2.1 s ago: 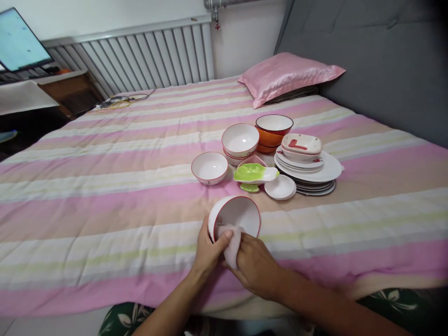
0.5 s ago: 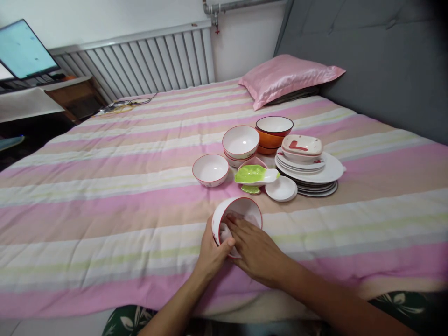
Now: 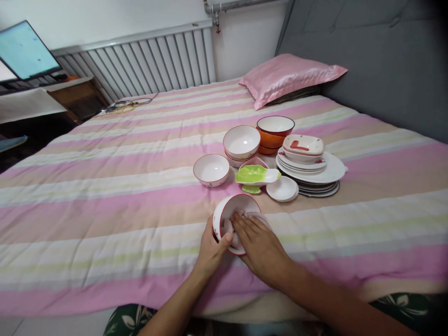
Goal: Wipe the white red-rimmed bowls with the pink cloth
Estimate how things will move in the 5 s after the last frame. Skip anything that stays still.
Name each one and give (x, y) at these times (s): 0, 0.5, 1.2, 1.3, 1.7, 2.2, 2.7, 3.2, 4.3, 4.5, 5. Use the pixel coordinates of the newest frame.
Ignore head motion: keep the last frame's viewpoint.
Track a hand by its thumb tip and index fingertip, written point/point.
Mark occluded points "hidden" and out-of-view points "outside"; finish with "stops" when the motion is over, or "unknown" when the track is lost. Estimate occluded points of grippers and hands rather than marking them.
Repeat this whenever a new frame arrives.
white red-rimmed bowl with cartoon print: (237, 222) (238, 220) (236, 214) (239, 211) (237, 215) (237, 217) (238, 212) (237, 216) stops
pink cloth: (242, 229) (236, 239) (246, 227) (249, 229) (244, 230) (246, 226) (249, 227) (241, 236) (253, 227) (252, 222) (257, 216)
left hand: (233, 231)/(228, 212) (231, 232)/(227, 213) (222, 234)/(226, 210) (223, 238)/(227, 211) (234, 237)/(228, 213) stops
right hand: (238, 248)/(231, 221) (232, 262)/(223, 233) (240, 243)/(233, 233) (238, 239)/(240, 238) (236, 246)/(227, 239) (251, 239)/(233, 223) (237, 239)/(242, 243) (238, 249)/(233, 241) (246, 262)/(229, 240) (248, 256)/(229, 236) (260, 240)/(234, 229)

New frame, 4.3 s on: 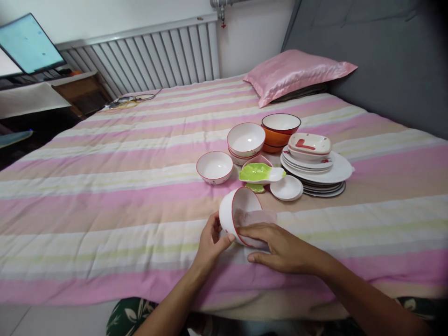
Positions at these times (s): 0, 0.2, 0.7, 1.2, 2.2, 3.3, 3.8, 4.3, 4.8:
pink cloth: (256, 225) (255, 220) (260, 214) (260, 213) (254, 221) (248, 225) (250, 232) (251, 229) (250, 227)
left hand: (234, 234)/(230, 214) (234, 234)/(230, 214) (234, 232)/(231, 213) (223, 228)/(227, 209) (229, 231)/(229, 211) (241, 238)/(231, 211) (241, 239)/(232, 210) (240, 237)/(232, 209) (234, 231)/(232, 211)
right hand: (249, 259)/(232, 238) (251, 253)/(232, 234) (263, 239)/(236, 226) (250, 234)/(237, 228) (249, 239)/(233, 227) (242, 245)/(235, 218) (258, 245)/(237, 228) (261, 235)/(238, 226) (244, 246)/(238, 233)

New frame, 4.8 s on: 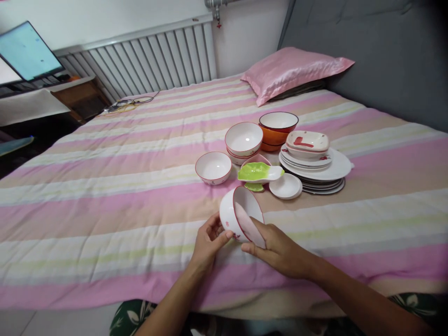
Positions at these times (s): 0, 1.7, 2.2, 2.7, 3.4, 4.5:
right hand: (243, 246)/(236, 233) (243, 232)/(231, 211) (243, 229)/(240, 202) (244, 248)/(224, 219) (256, 241)/(240, 236) (250, 241)/(234, 237)

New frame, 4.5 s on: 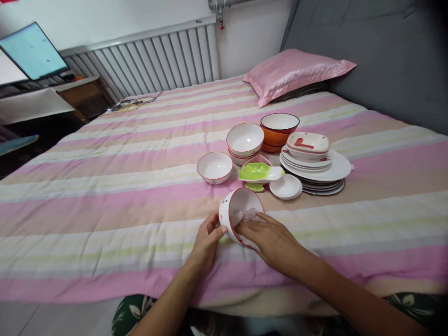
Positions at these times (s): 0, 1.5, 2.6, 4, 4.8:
pink cloth: (249, 221) (248, 224) (247, 234) (255, 231) (251, 225)
left hand: (228, 227)/(230, 206) (230, 230)/(230, 206) (230, 228)/(230, 206) (233, 237)/(233, 210) (235, 233)/(234, 210)
right hand: (250, 239)/(234, 235) (248, 245)/(236, 234) (244, 247)/(230, 224) (240, 236)/(233, 220) (253, 241)/(236, 230)

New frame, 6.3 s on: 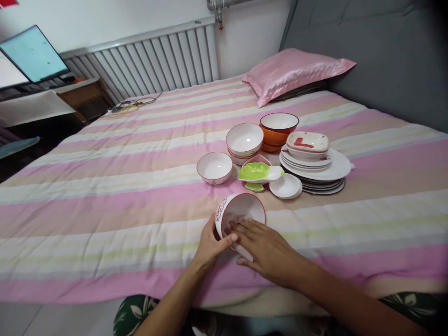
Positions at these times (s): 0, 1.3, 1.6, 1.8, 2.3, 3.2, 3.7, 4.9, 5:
white red-rimmed bowl with cartoon print: (240, 220) (238, 221) (231, 218) (226, 218) (236, 234) (254, 236) (242, 235) (254, 237) (255, 237)
pink cloth: (240, 233) (253, 226) (276, 188) (281, 184) (235, 226) (253, 200) (235, 226) (254, 205) (255, 205)
left hand: (238, 235)/(231, 212) (231, 230)/(227, 211) (224, 227)/(216, 209) (231, 237)/(212, 207) (251, 257)/(228, 215) (259, 261)/(241, 223) (250, 256)/(230, 218) (262, 264)/(243, 225) (262, 266)/(244, 225)
right hand: (237, 260)/(227, 235) (252, 230)/(241, 223) (285, 184)/(277, 179) (285, 185)/(280, 174) (238, 285)/(225, 246) (260, 204)/(247, 195) (237, 264)/(223, 243) (259, 208)/(245, 199) (258, 206)/(245, 199)

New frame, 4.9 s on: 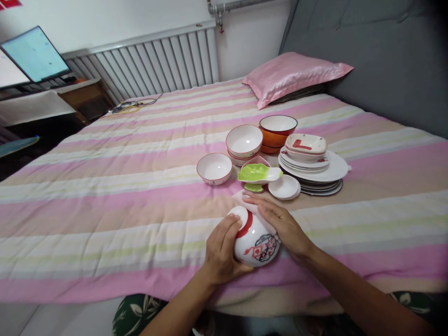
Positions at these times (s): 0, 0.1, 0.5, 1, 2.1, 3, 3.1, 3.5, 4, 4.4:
white red-rimmed bowl with cartoon print: (253, 236) (254, 236) (256, 239) (253, 235) (254, 220) (248, 234) (249, 235) (248, 235) (253, 230) (248, 234)
pink cloth: (253, 205) (254, 205) (256, 209) (260, 209) (279, 209) (258, 207) (256, 207) (242, 228) (232, 235) (240, 225)
left hand: (260, 263)/(242, 224) (261, 265)/(244, 225) (262, 272)/(251, 235) (246, 253)/(255, 244) (230, 239)/(237, 220) (248, 267)/(250, 232) (249, 267)/(250, 233) (252, 265)/(250, 250) (245, 249)/(250, 226) (254, 261)/(251, 249)
right hand: (258, 207)/(244, 199) (257, 206)/(245, 199) (257, 206)/(246, 199) (258, 203)/(250, 200) (270, 196)/(259, 194) (258, 210)/(248, 193) (256, 217)/(246, 195) (239, 249)/(229, 220) (229, 264)/(216, 241) (238, 238)/(228, 215)

